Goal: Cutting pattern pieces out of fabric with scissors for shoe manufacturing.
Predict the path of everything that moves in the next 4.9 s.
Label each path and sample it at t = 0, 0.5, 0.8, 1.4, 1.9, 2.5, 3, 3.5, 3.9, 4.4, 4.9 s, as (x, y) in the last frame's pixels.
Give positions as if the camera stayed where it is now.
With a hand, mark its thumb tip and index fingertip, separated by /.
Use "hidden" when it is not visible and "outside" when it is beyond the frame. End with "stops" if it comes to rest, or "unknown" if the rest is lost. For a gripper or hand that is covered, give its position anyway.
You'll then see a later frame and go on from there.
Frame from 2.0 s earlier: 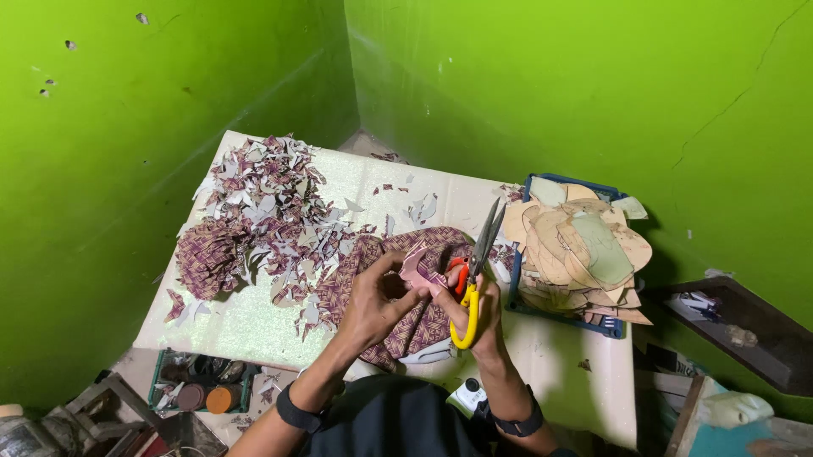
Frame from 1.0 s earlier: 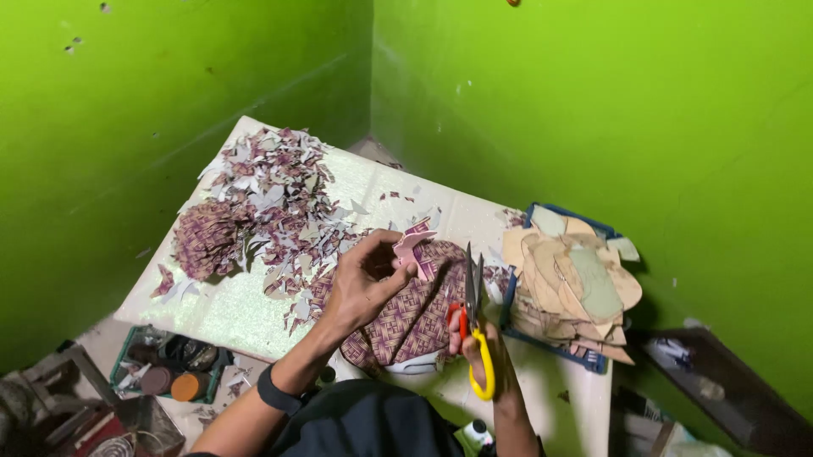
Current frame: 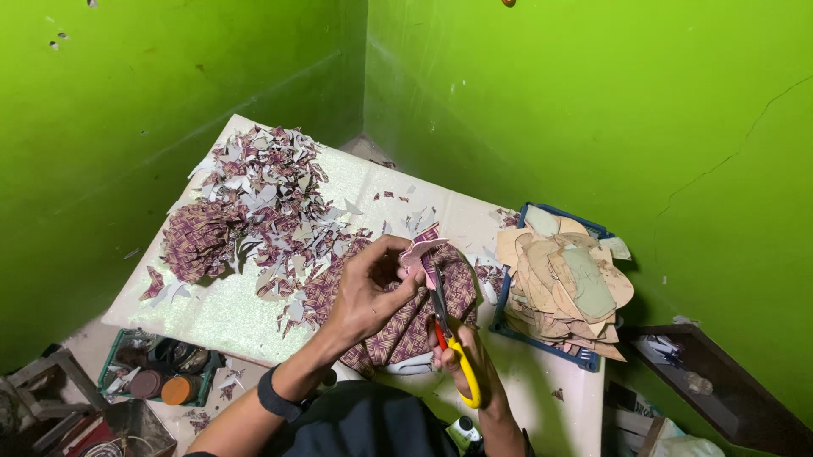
scissors with red and yellow handles: (445, 331) (447, 331) (450, 332) (449, 331) (449, 328) (452, 326) (482, 299) (422, 294) (381, 298) (317, 292) (269, 348)
small pink pattern template with fabric piece: (419, 254) (422, 260) (421, 260) (422, 262) (425, 265) (422, 262) (408, 320) (355, 296) (314, 289) (254, 284) (145, 216)
left hand: (420, 275)/(414, 253) (423, 281)/(414, 257) (422, 282)/(413, 257) (423, 285)/(411, 260) (428, 292)/(416, 264) (427, 287)/(418, 264) (406, 342)/(406, 313) (352, 293)/(356, 285) (303, 281)/(315, 274) (244, 277)/(257, 267) (152, 207)/(174, 206)
right hand: (455, 361)/(433, 345) (455, 366)/(438, 345) (461, 366)/(441, 349) (456, 368)/(442, 341) (449, 357)/(444, 340) (455, 359)/(439, 333) (432, 314)/(449, 304) (372, 310)/(390, 296) (329, 302)/(350, 292) (278, 288)/(294, 286) (236, 367)/(274, 332)

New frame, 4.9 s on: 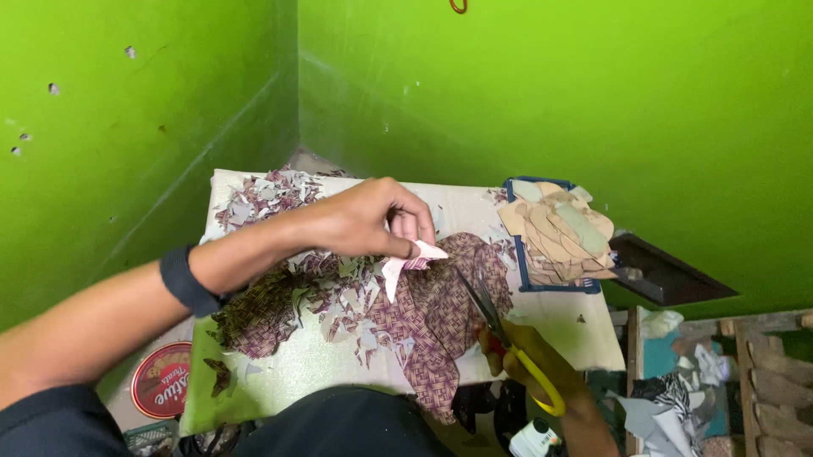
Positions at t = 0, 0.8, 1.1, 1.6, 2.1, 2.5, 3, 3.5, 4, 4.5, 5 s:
scissors with red and yellow handles: (502, 336) (507, 307) (512, 309) (519, 315) (515, 323) (518, 320) (511, 319) (508, 323) (511, 287) (463, 278) (474, 274)
small pink pattern template with fabric piece: (406, 260) (418, 268) (421, 273) (421, 284) (430, 289) (437, 297) (440, 299) (442, 299) (413, 210) (416, 262) (416, 273)
left hand: (415, 250)/(430, 244) (433, 265)/(447, 259) (436, 269)/(449, 261) (437, 278)/(461, 274) (447, 287)/(467, 283) (455, 294)/(473, 287) (458, 296)/(477, 289) (461, 295)/(478, 290) (406, 195)/(414, 187) (409, 255)/(403, 235) (409, 271)/(406, 261)
right hand: (503, 356)/(477, 328) (516, 330)/(512, 321) (521, 332)/(517, 318) (536, 333)/(534, 326) (532, 354)/(523, 332) (536, 341)/(525, 330) (522, 354)/(517, 330) (536, 361)/(519, 333) (526, 315)/(487, 306) (427, 285)/(446, 282) (440, 278)/(451, 278)

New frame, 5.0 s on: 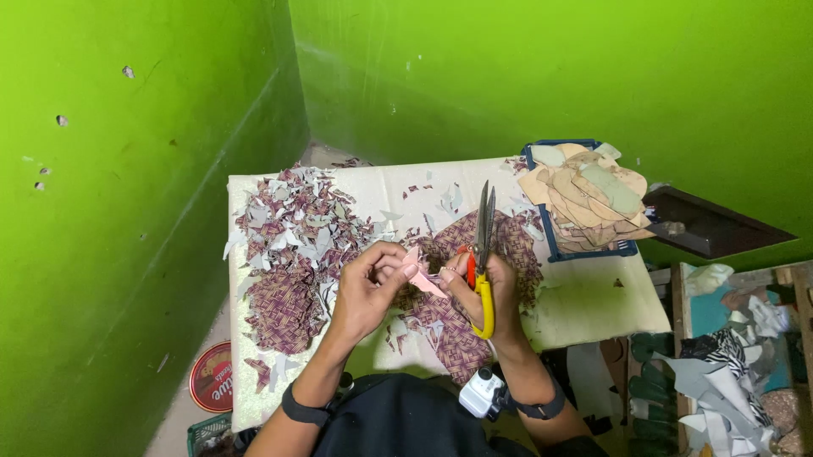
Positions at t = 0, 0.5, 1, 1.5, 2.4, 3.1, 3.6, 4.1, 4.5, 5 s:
scissors with red and yellow handles: (481, 267) (479, 266) (473, 262) (465, 322) (462, 314) (462, 311) (454, 305) (449, 299) (446, 295) (459, 284)
small pink pattern template with fabric piece: (420, 273) (415, 270) (416, 268) (398, 245) (399, 250) (403, 250) (408, 243) (419, 245) (417, 246) (441, 234)
left hand: (413, 271)/(408, 261) (422, 280)/(418, 269) (414, 270)/(415, 269) (393, 248)/(393, 243) (400, 254)/(395, 245) (399, 254)/(396, 247) (405, 255)/(400, 248) (414, 260)/(410, 252) (419, 257)/(415, 251) (438, 245)/(435, 239)
right hand: (446, 275)/(457, 273) (443, 273)/(456, 270) (444, 271)/(459, 271) (457, 335)/(465, 330) (449, 334)/(473, 320) (448, 334)/(472, 325) (441, 325)/(462, 312) (433, 316)/(453, 291) (426, 313)/(457, 309) (444, 296)/(454, 302)

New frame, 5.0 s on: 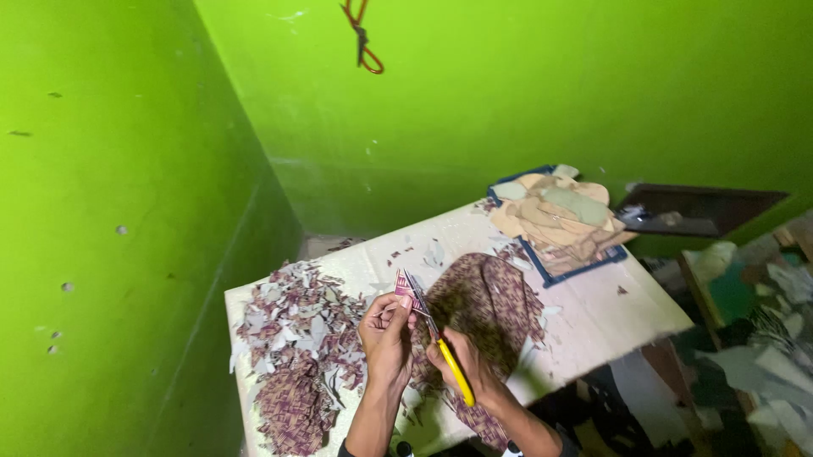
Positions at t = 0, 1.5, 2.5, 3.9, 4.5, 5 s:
scissors with red and yellow handles: (436, 334) (528, 311) hidden (493, 294) (542, 298) (542, 302)
small pink pattern template with fabric piece: (406, 291) (502, 342) (364, 366) (380, 351) (475, 335) (512, 304)
left hand: (406, 301)/(403, 296) (502, 334)/(498, 334) (372, 379)/(364, 381) (378, 347)/(381, 349) (471, 332)/(465, 333) (508, 302)/(499, 300)
right hand: (423, 348)/(440, 352) (519, 315)/(518, 310) (363, 349)/(359, 346) (386, 358)/(386, 351) (530, 332)/(529, 322) (551, 319)/(547, 310)

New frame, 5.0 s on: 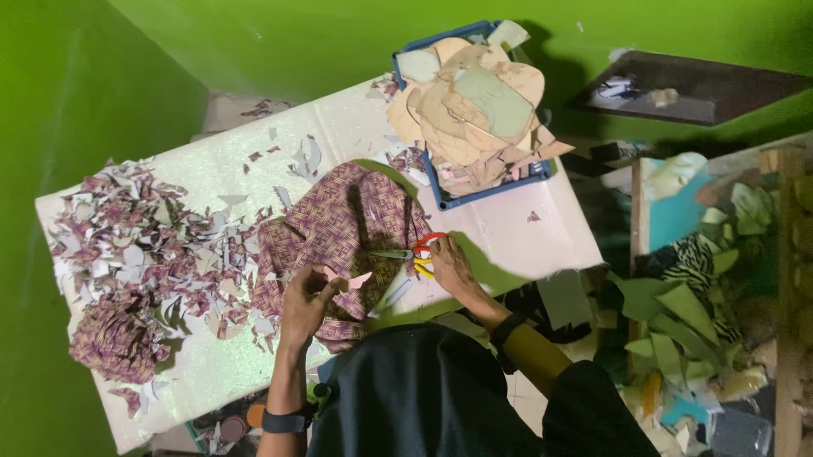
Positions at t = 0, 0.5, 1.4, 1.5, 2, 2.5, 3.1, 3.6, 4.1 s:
scissors with red and yellow handles: (412, 255) (430, 249) (381, 251) (383, 252) (372, 258) (322, 286) (315, 292) (217, 327) (331, 252)
small pink pattern template with fabric piece: (346, 279) (355, 269) (376, 278) (378, 278) hidden hidden hidden hidden hidden
large purple patterned fabric: (340, 241) (340, 241) (341, 242) (342, 242) (345, 252) (328, 242) (327, 257) (329, 245) (343, 251)
left hand: (337, 280)/(330, 274) (348, 274)/(337, 274) (324, 316)/(326, 287) (315, 312)/(324, 299) (273, 263)/(275, 258) (204, 226)/(221, 233) (191, 277)/(177, 258) (317, 328)/(293, 271) (258, 333)/(255, 310)
right hand: (439, 259)/(437, 247) (452, 260)/(448, 246) (385, 276)/(389, 270) (387, 277)/(389, 269) (385, 297)/(378, 267) (356, 262)/(345, 265) (329, 296)/(330, 274) (233, 309)/(246, 294) (356, 262)/(351, 247)

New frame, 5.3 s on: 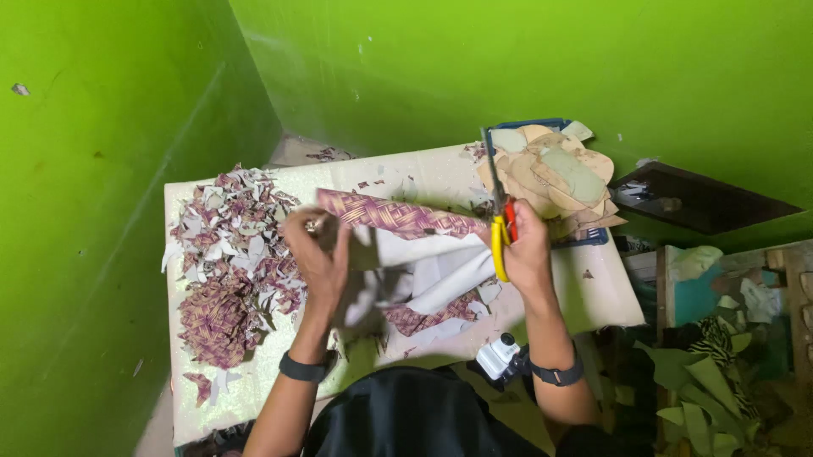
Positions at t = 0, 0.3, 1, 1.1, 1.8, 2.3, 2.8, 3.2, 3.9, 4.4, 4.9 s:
scissors with red and yellow handles: (499, 211) (461, 230) (525, 232) (533, 227) (429, 236) (423, 248) (408, 243) (401, 246) (385, 249) (392, 233) (398, 228)
small pink pattern template with fabric piece: hidden hidden hidden hidden (415, 287) (412, 287) (399, 290) (396, 286) (390, 285) (378, 274) (378, 272)
large purple patterned fabric: (413, 251) (414, 258) (426, 263) (429, 262) (424, 262) (420, 263) (427, 266) stops
left hand: (343, 221)/(320, 212) (347, 229)/(399, 250) (385, 242)/(399, 250) (388, 246)/(402, 253) (384, 252)/(397, 258) (374, 249)/(391, 254) (379, 261)/(389, 262) (373, 266)/(386, 256) (373, 279)/(394, 262) (363, 254)/(389, 256) (355, 247)/(396, 258)
right hand: (478, 230)/(497, 221) (443, 249)/(464, 240) (499, 262)/(515, 243) (509, 255)/(523, 239) (428, 271)/(428, 244) (422, 274)/(423, 256) (414, 274)/(416, 252) (407, 273)/(413, 255) (393, 273)/(397, 248) (398, 263)/(403, 238) (399, 258)/(405, 236)

